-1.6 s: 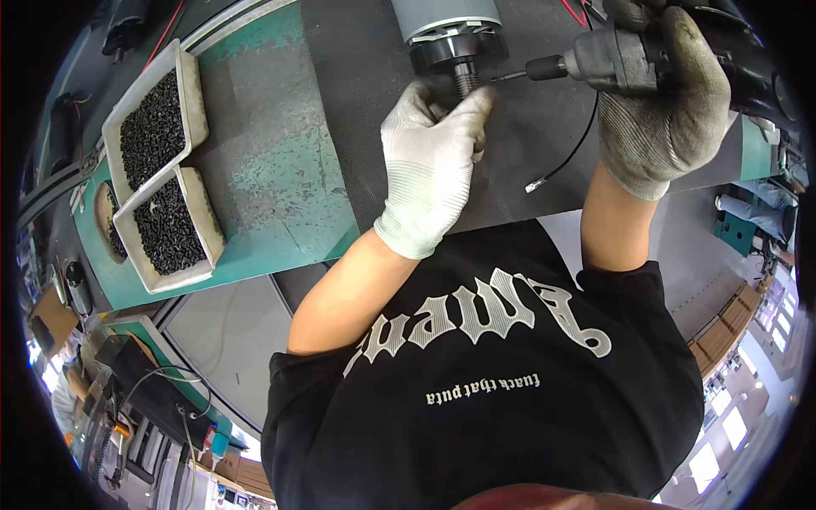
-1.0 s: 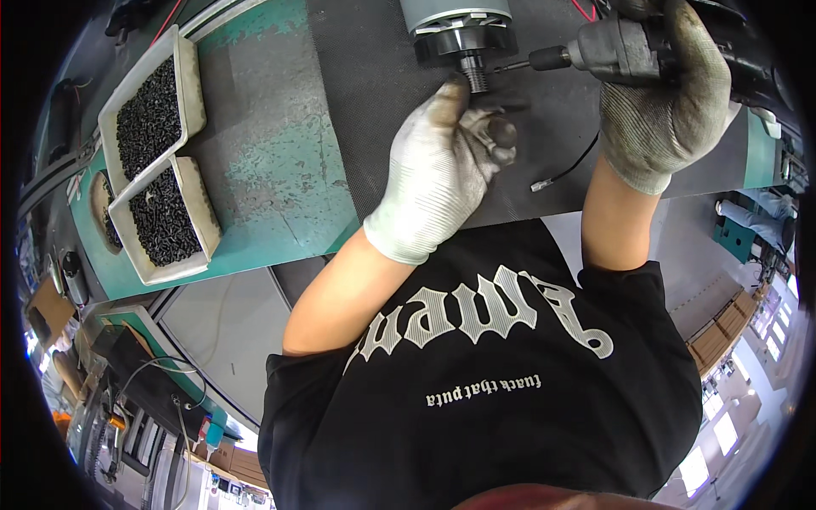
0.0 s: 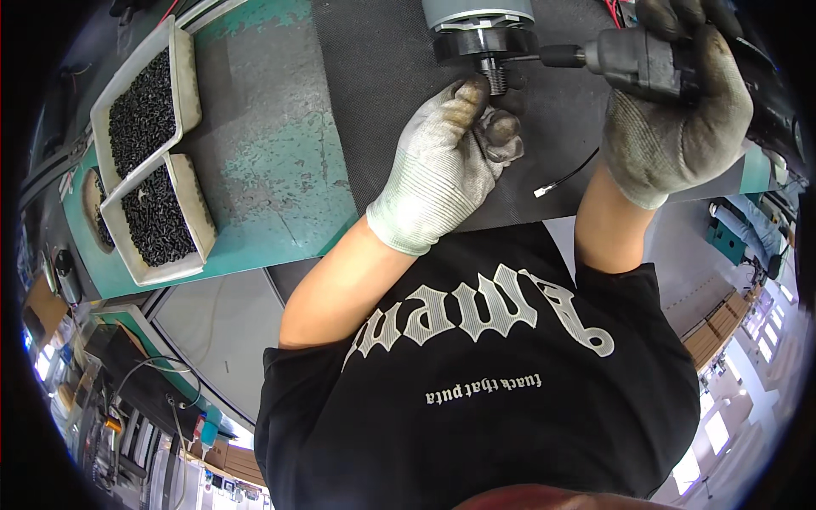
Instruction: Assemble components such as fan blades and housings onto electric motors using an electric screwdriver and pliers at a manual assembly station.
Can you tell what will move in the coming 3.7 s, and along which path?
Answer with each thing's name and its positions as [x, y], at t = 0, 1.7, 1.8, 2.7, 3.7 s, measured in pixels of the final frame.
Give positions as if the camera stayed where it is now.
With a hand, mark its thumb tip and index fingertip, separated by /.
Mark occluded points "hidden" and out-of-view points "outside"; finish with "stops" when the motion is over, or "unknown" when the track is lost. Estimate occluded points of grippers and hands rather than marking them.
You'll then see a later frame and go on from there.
grey cylindrical motor with fan: [478, 11] outside stops
black and grey power screwdriver: [676, 69] [679, 67] [679, 67] [680, 78] [777, 176]
left hand: [464, 77]/[493, 78] [134, 205]/[128, 207] [136, 203]/[130, 204] [142, 201]/[132, 203] [363, 108]/[451, 94]

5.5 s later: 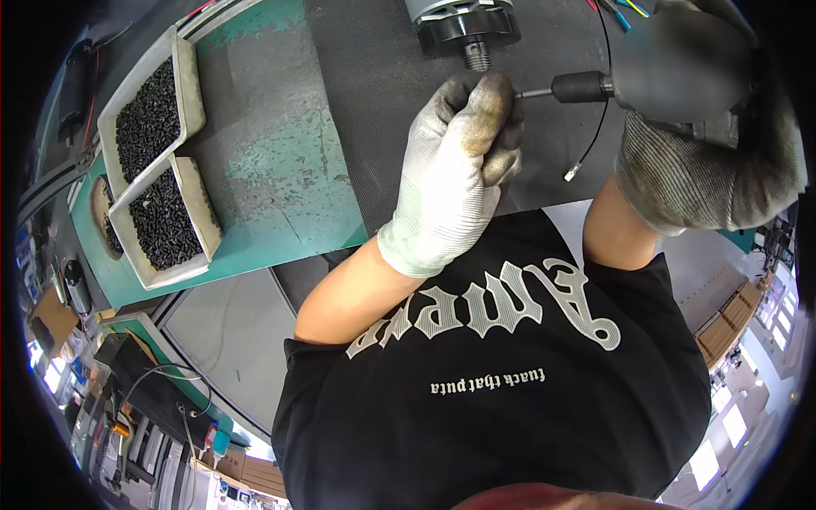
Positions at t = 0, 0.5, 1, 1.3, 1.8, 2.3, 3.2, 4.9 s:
grey cylindrical motor with fan: [459, 8] [459, 8] [459, 8] outside outside outside outside outside
black and grey power screwdriver: hidden [652, 14] outside outside outside hidden hidden hidden
small black screw: [515, 97] [493, 95] [479, 43] hidden hidden hidden hidden hidden
left hand: [486, 85]/[508, 99] [467, 81]/[493, 113] [456, 69]/[506, 88] [472, 65]/[498, 69] [475, 59]/[499, 62] [472, 71]/[446, 72] [107, 215]/[103, 215] outside

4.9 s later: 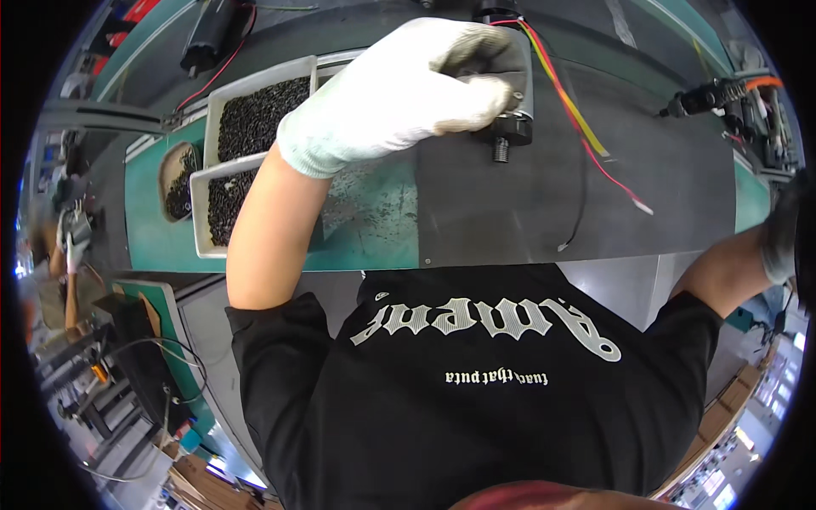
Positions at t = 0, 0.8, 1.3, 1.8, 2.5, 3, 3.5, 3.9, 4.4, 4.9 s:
grey cylindrical motor with fan: [513, 79] [513, 79] [513, 79] [525, 95] [584, 150] [571, 148] [608, 19] [631, 11] stops
blue-handled pliers: hidden [619, 125] [596, 75] [606, 69] [682, 176] [641, 132] stops
grey cylindrical motor with fan: outside outside outside outside outside outside outside outside [458, 4] [476, 77]
small black retaining ring: [516, 97] [534, 122] hidden hidden [600, 147] hidden hidden hidden hidden hidden
left hand: [500, 104]/[512, 75] [519, 113]/[504, 96] [532, 42]/[517, 51] [563, 34]/[495, 1] [582, 221]/[613, 125] [598, 198]/[598, 75] [395, 234]/[404, 212] [308, 281]/[319, 262] [245, 137]/[226, 125] [244, 111]/[235, 106]

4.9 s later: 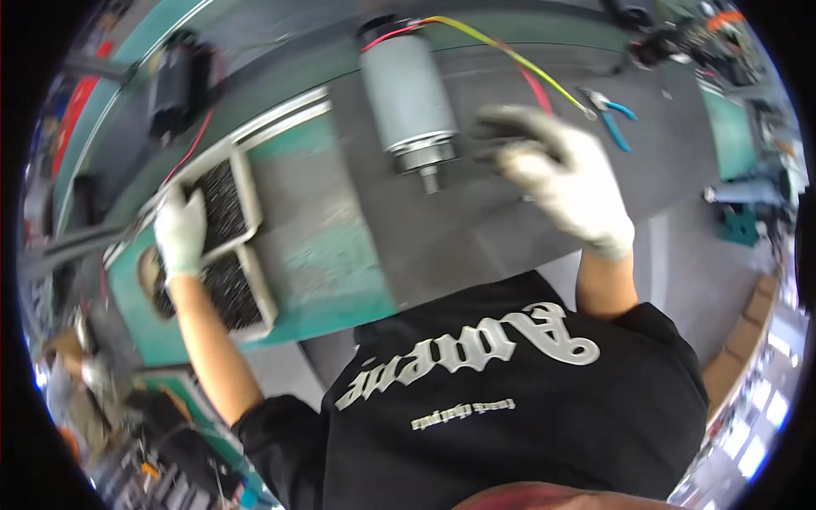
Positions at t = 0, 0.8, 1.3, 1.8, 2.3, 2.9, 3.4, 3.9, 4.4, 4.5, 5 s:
black and grey power screwdriver: [666, 45] [669, 195] [645, 166] [623, 159] [535, 210] [532, 146] [503, 154] [611, 105] [625, 136] [621, 142] [607, 132]
grey cylindrical motor with fan: [407, 92] [407, 92] [407, 92] [407, 92] [407, 92] [420, 123] [422, 126] [400, 109] [404, 119] stops
small black screw: hidden hidden [318, 232] [383, 200] hidden hidden hidden hidden hidden hidden hidden
left hand: [194, 191]/[184, 186] [199, 182]/[190, 177] [289, 262]/[291, 199] [363, 213]/[390, 172] [432, 216]/[451, 231] [419, 178]/[438, 174] [420, 176]/[437, 177] [426, 206]/[420, 202] [200, 272]/[192, 272] stops
right hand: [517, 149]/[522, 91] [694, 194]/[688, 114] [729, 157]/[694, 51] [669, 141]/[652, 49] [567, 162]/[591, 77] [535, 99]/[556, 45] [488, 113]/[518, 65] [660, 96]/[634, 58] [653, 119]/[633, 101] [650, 120]/[631, 100] [627, 103]/[617, 78]

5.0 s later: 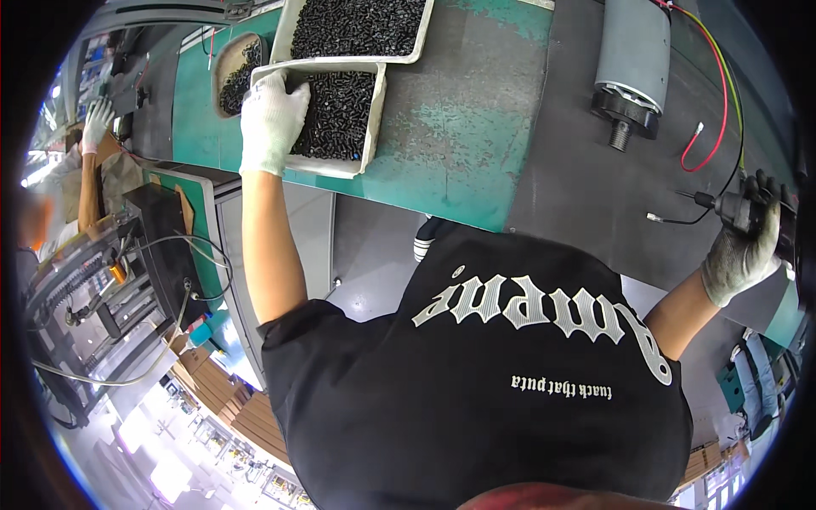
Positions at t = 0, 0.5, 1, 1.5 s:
black and grey power screwdriver: [752, 217] [761, 258] [790, 284] [775, 259]
small black screw: hidden [302, 83] [659, 178] hidden
left hand: [302, 81]/[290, 80] [290, 86]/[279, 74] [644, 157]/[674, 178] [660, 166]/[656, 166]
right hand: [774, 209]/[775, 185] [787, 265]/[793, 220] [785, 282]/[797, 227] unknown

